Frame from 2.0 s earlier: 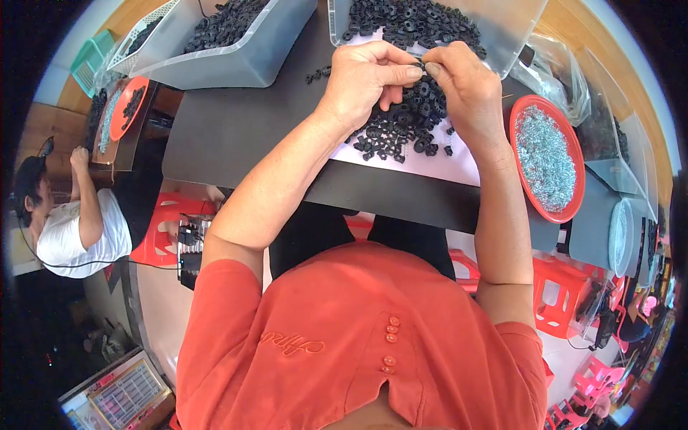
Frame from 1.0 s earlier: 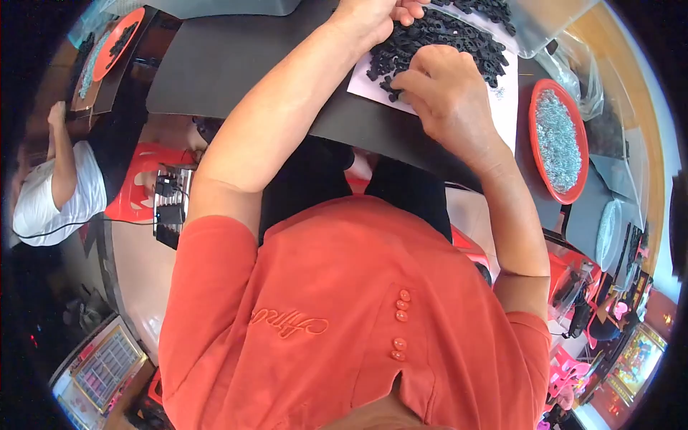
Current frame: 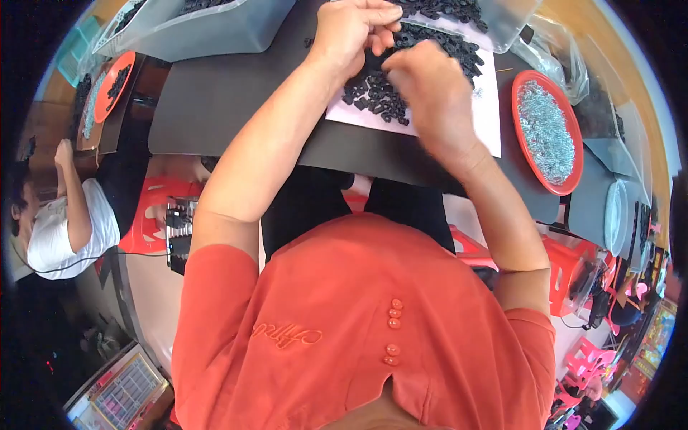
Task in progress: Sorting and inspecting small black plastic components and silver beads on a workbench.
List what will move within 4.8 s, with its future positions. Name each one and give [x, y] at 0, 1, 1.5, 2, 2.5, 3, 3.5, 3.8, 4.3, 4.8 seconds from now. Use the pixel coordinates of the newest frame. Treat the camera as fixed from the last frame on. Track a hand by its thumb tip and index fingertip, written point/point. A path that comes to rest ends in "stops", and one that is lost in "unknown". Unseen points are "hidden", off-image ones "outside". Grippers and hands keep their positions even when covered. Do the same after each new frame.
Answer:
left hand: [394, 10]/[392, 16] [422, 40]/[419, 40] [420, 37]/[419, 36] [420, 39]/[419, 35] [420, 41]/[419, 36] [421, 46]/[421, 43] [417, 44]/[418, 40] [415, 45]/[416, 41] stops
right hand: [400, 76]/[395, 70] [431, 28]/[425, 23] [431, 25]/[426, 24] [432, 29]/[425, 28] [427, 34]/[426, 32] [433, 38]/[426, 36] [432, 40]/[422, 34] [431, 42]/[423, 34] [429, 42]/[425, 36] [428, 47]/[429, 40]

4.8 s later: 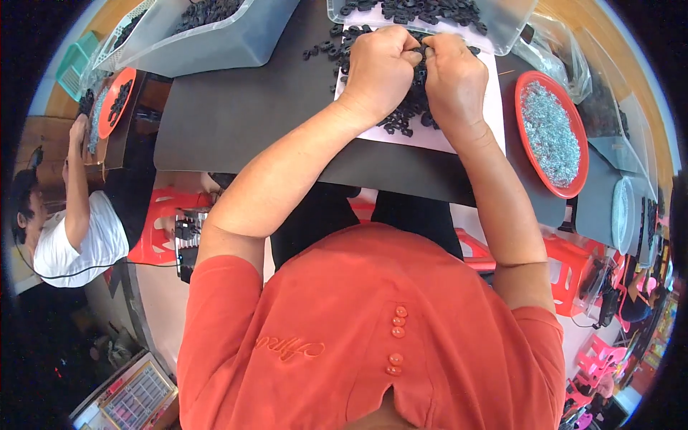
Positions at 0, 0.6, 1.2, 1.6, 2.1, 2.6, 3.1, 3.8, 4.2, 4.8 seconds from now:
small black plastic component: [420, 49] [417, 45] [417, 36] [420, 36] [421, 46] hidden hidden hidden hidden hidden
left hand: [417, 56]/[413, 51] [413, 52]/[406, 47] [411, 40]/[411, 40] [415, 36]/[415, 39] [418, 42]/[417, 50] outside [443, 106]/[454, 104] [477, 71]/[470, 76] [442, 64]/[437, 67] [418, 115]/[421, 105]
right hand: [428, 53]/[428, 46] [419, 49]/[423, 45] [423, 44]/[421, 32] [410, 51]/[425, 32] [406, 55]/[421, 46] [524, 14]/[523, 9] [522, 103]/[521, 95] [495, 83]/[488, 69] [467, 49]/[465, 45] [468, 110]/[466, 104]

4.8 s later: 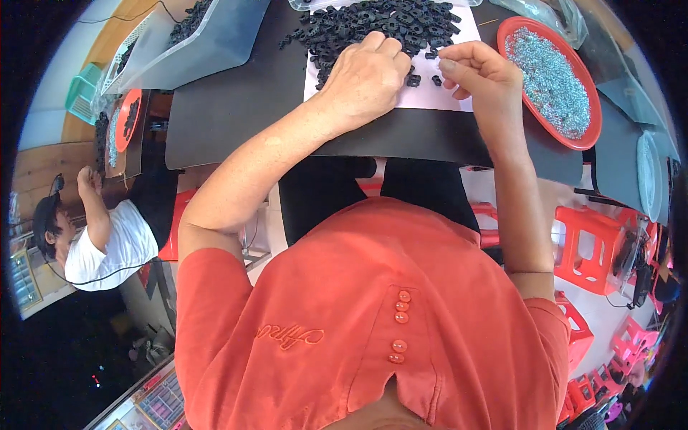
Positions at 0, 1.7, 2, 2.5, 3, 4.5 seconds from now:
small black plastic component: hidden [354, 58] [351, 61] [347, 59] [345, 60] [349, 41]
left hand: [398, 80]/[398, 69] [350, 61]/[354, 56] [348, 65]/[351, 61] [344, 63]/[348, 60] [341, 64]/[347, 60] [349, 45]/[350, 39]
right hand: [442, 63]/[440, 58] [404, 80]/[403, 77] [398, 83]/[397, 77] [391, 81]/[384, 76] [380, 85]/[380, 82] [395, 81]/[390, 77]

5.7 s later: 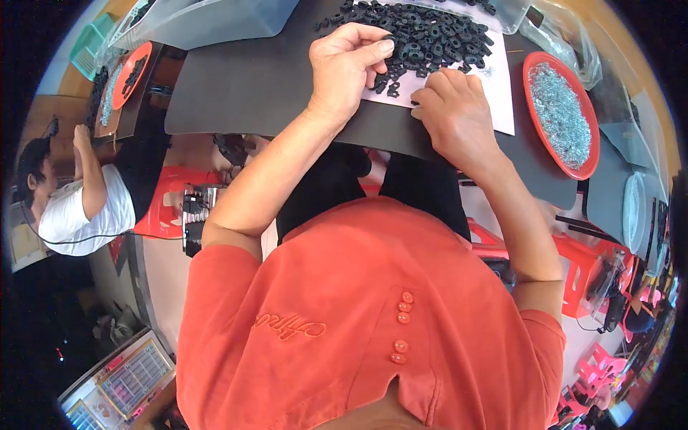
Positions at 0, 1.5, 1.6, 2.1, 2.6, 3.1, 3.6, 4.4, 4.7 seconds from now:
small black plastic component: [389, 40] [419, 23] [420, 24] [414, 28] [415, 29] [413, 34] stops
left hand: [389, 44]/[389, 38] [415, 22]/[416, 21] [415, 23]/[416, 22] [414, 30]/[414, 30] [414, 30]/[413, 29] [411, 37]/[413, 35] [410, 27]/[411, 23] [408, 31]/[407, 27] [408, 35]/[407, 31]
right hand: [424, 113]/[425, 105] [433, 16]/[423, 17] [432, 17]/[424, 17] [421, 19]/[417, 23] [424, 20]/[418, 28] [422, 26]/[423, 31] [422, 25]/[420, 25] [422, 29]/[421, 25] [422, 32]/[422, 27]

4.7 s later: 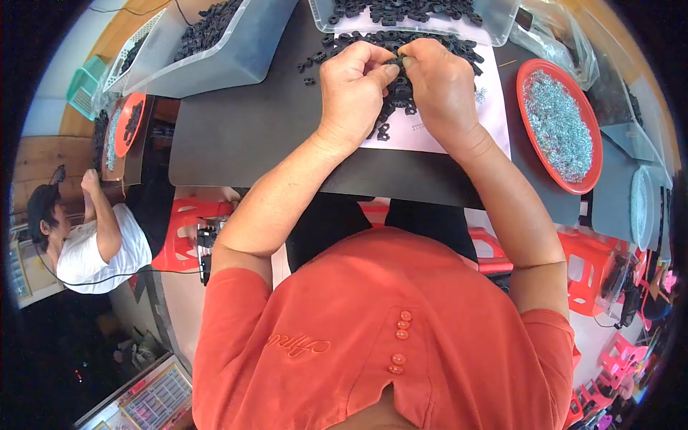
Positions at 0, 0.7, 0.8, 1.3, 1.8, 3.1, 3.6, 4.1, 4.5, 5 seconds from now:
small black plastic component: [396, 62] [393, 46] [393, 45] [396, 52] [400, 50] [396, 58] [399, 49] [404, 55] hidden hidden
left hand: [395, 67]/[394, 62] [389, 53]/[389, 51] [388, 50]/[389, 48] [393, 53]/[393, 56] [395, 54]/[393, 59] [393, 62]/[393, 62] [391, 50]/[394, 52] [398, 54]/[399, 59] outside [412, 123]/[416, 116]
right hand: [408, 62]/[408, 56] [396, 65]/[394, 42] [392, 65]/[393, 40] [391, 70]/[395, 46] [406, 55]/[402, 53] [400, 64]/[401, 53] [389, 66]/[396, 41] [390, 67]/[399, 51] [444, 27]/[454, 11] [470, 16]/[475, 7]

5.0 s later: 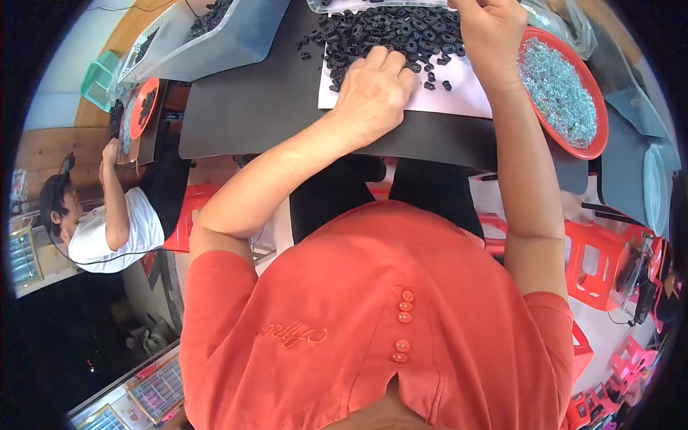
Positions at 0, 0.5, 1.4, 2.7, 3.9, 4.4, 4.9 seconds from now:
small black plastic component: hidden hidden hidden [401, 19] [379, 10] stops
left hand: [402, 88]/[405, 81] [381, 6]/[385, 14] [381, 60]/[381, 47] [402, 23]/[405, 18] [377, 12]/[380, 12] [376, 11]/[380, 11] [374, 11]/[376, 17]
right hand: outside [393, 7]/[387, 3] [404, 13]/[408, 12] [412, 10]/[408, 5] outside [487, 63]/[480, 54] [458, 60]/[451, 55]

